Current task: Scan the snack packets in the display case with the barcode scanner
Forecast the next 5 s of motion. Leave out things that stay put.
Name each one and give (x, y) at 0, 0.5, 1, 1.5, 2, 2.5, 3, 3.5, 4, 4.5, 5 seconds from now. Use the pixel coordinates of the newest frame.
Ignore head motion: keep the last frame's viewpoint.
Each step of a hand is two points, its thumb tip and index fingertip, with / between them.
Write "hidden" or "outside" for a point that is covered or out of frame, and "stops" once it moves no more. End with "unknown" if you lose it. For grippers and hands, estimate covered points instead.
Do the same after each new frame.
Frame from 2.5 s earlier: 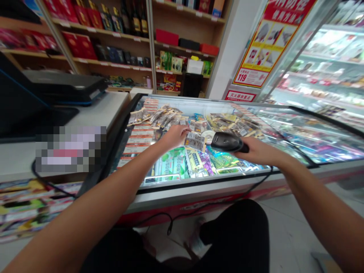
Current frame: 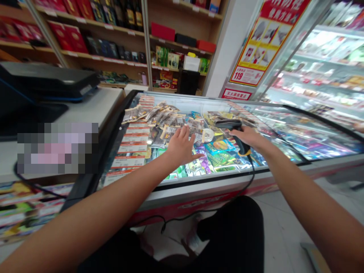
black and yellow barcode scanner: (235, 131) (230, 134) (239, 144) (240, 135) (241, 137) (243, 145) (244, 141) (242, 137) (238, 128) (240, 136) (240, 135)
tan-edged brown snack packet: hidden (220, 142) (207, 143) (193, 136) (193, 136) (193, 136) (193, 136) (193, 136) hidden hidden hidden
tan-edged brown snack packet: hidden hidden hidden (232, 140) (220, 148) (210, 145) (209, 146) (212, 147) (191, 130) hidden hidden
tan-edged brown snack packet: hidden hidden hidden hidden hidden hidden hidden hidden hidden (232, 144) (222, 158)
left hand: (203, 156)/(194, 134) (210, 167)/(210, 144) (206, 161)/(204, 141) (201, 155)/(194, 134) (221, 182)/(222, 157) (226, 188)/(216, 157) (230, 191)/(218, 157) (230, 189)/(222, 155) (206, 148)/(194, 131) (214, 163)/(217, 150) (212, 166)/(214, 157)
right hand: (227, 133)/(231, 135) (223, 134)/(220, 135) (231, 147)/(238, 151) (232, 137)/(236, 139) (230, 140)/(233, 143) (233, 147)/(242, 153) (235, 146)/(249, 151) (234, 141)/(247, 145) (230, 134)/(237, 135) (229, 139)/(236, 141) (230, 136)/(230, 139)

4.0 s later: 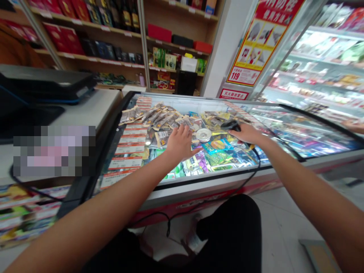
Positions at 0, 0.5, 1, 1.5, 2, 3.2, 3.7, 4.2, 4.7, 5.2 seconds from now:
black and yellow barcode scanner: (234, 128) (236, 136) (235, 134) (240, 144) (233, 149) (230, 137) (243, 149) (243, 147) (234, 132) (236, 141)
tan-edged brown snack packet: hidden (229, 143) (219, 157) (201, 143) (198, 143) (191, 137) hidden hidden hidden hidden
tan-edged brown snack packet: hidden hidden hidden hidden hidden (218, 147) (207, 144) (204, 142) (189, 130) hidden
left hand: (203, 148)/(191, 132) (210, 162)/(214, 150) (209, 166)/(211, 156) (194, 138)/(190, 146) (190, 137)/(186, 145) (218, 175)/(222, 160) (211, 169)/(212, 150) (210, 168)/(210, 148) (201, 153)/(196, 137) (214, 174)/(214, 154)
right hand: (227, 134)/(234, 135) (226, 138)/(232, 141) (225, 136)/(226, 139) (241, 156)/(242, 153) (236, 160)/(235, 156) (222, 132)/(220, 136) (231, 146)/(238, 154) (232, 144)/(237, 153) (227, 136)/(234, 139) (227, 141)/(230, 148)

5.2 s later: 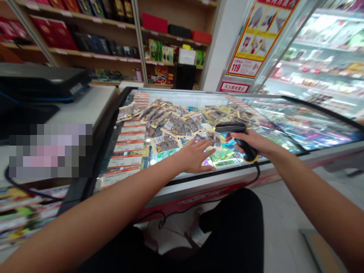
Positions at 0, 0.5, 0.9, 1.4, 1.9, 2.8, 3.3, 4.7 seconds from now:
black and yellow barcode scanner: (238, 135) (246, 143) (240, 128) (216, 114) (236, 128) (239, 126) (223, 110) (248, 128)
tan-edged brown snack packet: (213, 139) (207, 133) (193, 124) hidden hidden hidden hidden hidden
tan-edged brown snack packet: hidden hidden hidden (214, 122) (211, 134) (200, 130) (188, 122) hidden
left hand: (215, 170)/(215, 149) (216, 164)/(211, 143) (209, 149)/(198, 131) (198, 142)/(191, 125) (212, 163)/(211, 143) (212, 155)/(207, 137) (203, 143)/(196, 129) (212, 153)/(204, 134)
right hand: (228, 135)/(231, 142) (236, 138)/(239, 149) (228, 127)/(232, 134) (211, 119)/(216, 123) (228, 124)/(226, 131) (230, 124)/(233, 132) (214, 116)/(219, 116) (238, 125)/(238, 132)

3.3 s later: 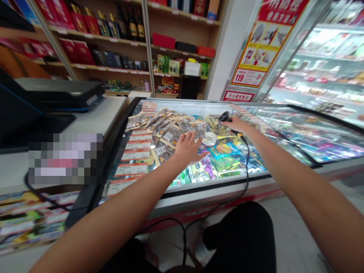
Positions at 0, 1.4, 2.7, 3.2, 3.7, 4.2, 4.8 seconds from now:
black and yellow barcode scanner: (228, 120) (254, 139) (231, 138) (266, 145) (268, 133) (249, 123) (272, 138)
tan-edged brown snack packet: hidden hidden hidden hidden hidden (243, 134) (242, 149)
left hand: (208, 152)/(202, 138) (218, 164)/(210, 144) (221, 168)/(221, 150) (219, 166)/(218, 149) (219, 166)/(217, 149) (227, 163)/(232, 151) (231, 145)/(228, 149)
right hand: (219, 126)/(224, 125) (245, 136)/(245, 142) (232, 143)/(229, 143) (256, 143)/(269, 152) (258, 135)/(262, 141) (244, 132)/(245, 130) (264, 143)/(267, 146)

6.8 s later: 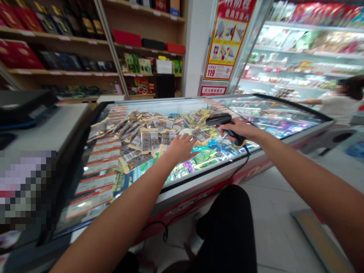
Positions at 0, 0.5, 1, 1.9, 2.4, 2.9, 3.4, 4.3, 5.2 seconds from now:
black and yellow barcode scanner: (225, 125) (225, 122) (228, 115) (231, 122) (233, 125) (235, 130) (237, 116) (235, 114) (240, 117)
tan-edged brown snack packet: (201, 136) (199, 137) (184, 135) hidden hidden hidden hidden hidden hidden
tan-edged brown snack packet: hidden hidden hidden (206, 132) (203, 134) (192, 138) (183, 134) hidden hidden
left hand: (198, 152)/(197, 140) (202, 156)/(202, 143) (202, 151)/(196, 141) (194, 146)/(196, 139) (197, 138)/(199, 133) (182, 134)/(186, 133) (180, 132)/(176, 127) (196, 144)/(195, 138) (212, 161)/(207, 143)
right hand: (218, 129)/(219, 131) (219, 124)/(224, 125) (219, 119)/(222, 119) (224, 122)/(226, 124) unknown

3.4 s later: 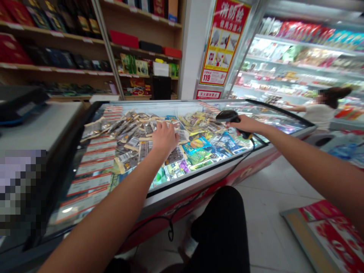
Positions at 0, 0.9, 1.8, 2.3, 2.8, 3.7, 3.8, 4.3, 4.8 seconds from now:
black and yellow barcode scanner: (231, 120) (230, 117) (234, 120) (232, 124) (231, 130) (215, 124) (215, 126) (220, 126) (225, 133)
tan-edged brown snack packet: hidden hidden (195, 136) (182, 136) hidden hidden hidden hidden hidden
tan-edged brown snack packet: hidden hidden hidden (196, 142) (194, 145) (173, 132) hidden hidden hidden
tan-edged brown snack packet: hidden hidden hidden hidden hidden hidden (206, 136) (203, 142) (183, 140)
left hand: (177, 133)/(173, 128) (193, 145)/(192, 139) (208, 162)/(203, 145) (193, 164)/(191, 151) (192, 164)/(189, 151) (188, 152)/(179, 136) (192, 156)/(188, 140) (207, 169)/(205, 150) (200, 163)/(196, 145)
right hand: (225, 128)/(231, 129) (224, 117)/(224, 117) (229, 120)/(233, 123) unknown

